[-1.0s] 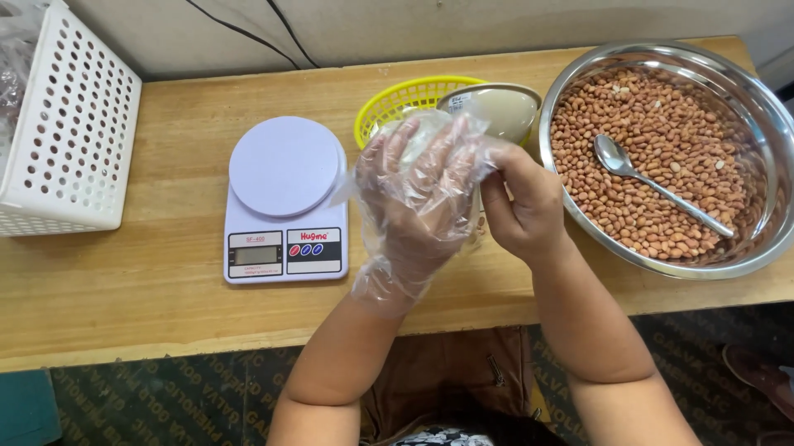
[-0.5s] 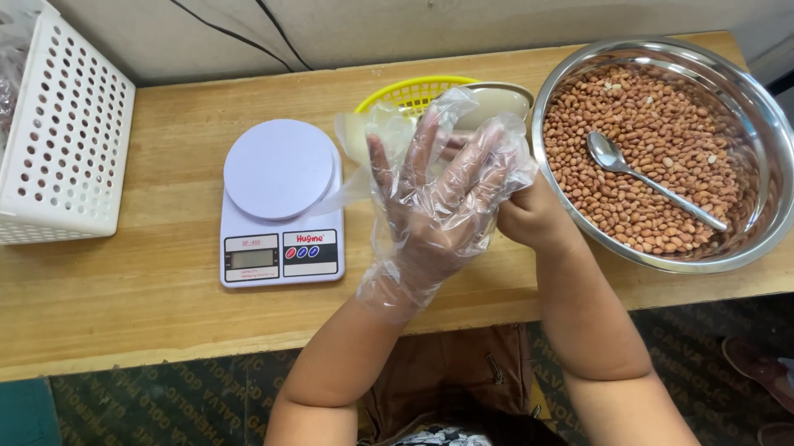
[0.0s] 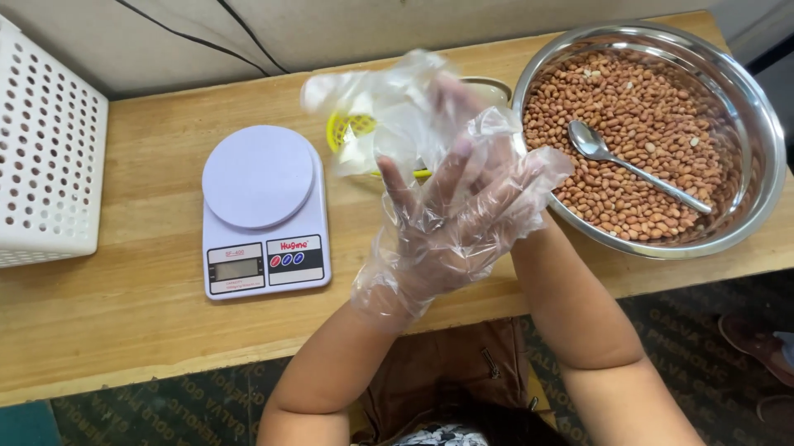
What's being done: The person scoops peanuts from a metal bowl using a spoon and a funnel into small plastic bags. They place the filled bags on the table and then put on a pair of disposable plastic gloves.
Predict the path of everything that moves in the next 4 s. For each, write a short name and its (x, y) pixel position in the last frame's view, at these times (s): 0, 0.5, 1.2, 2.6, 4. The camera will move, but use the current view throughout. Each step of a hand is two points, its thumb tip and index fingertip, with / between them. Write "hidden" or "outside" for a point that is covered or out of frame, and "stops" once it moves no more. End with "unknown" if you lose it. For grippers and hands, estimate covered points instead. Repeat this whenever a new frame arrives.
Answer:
clear disposable plastic glove: (391, 105) (497, 124) (502, 125) (547, 141) (577, 167)
left hand: (520, 207)/(538, 179) (503, 186)/(498, 184) (504, 204)/(522, 216) (539, 244)/(553, 256) (572, 278)/(583, 286)
right hand: (438, 141)/(427, 91) (504, 168)/(483, 115) (559, 114)/(484, 86) (598, 96)/(552, 60) (538, 125)/(607, 15)

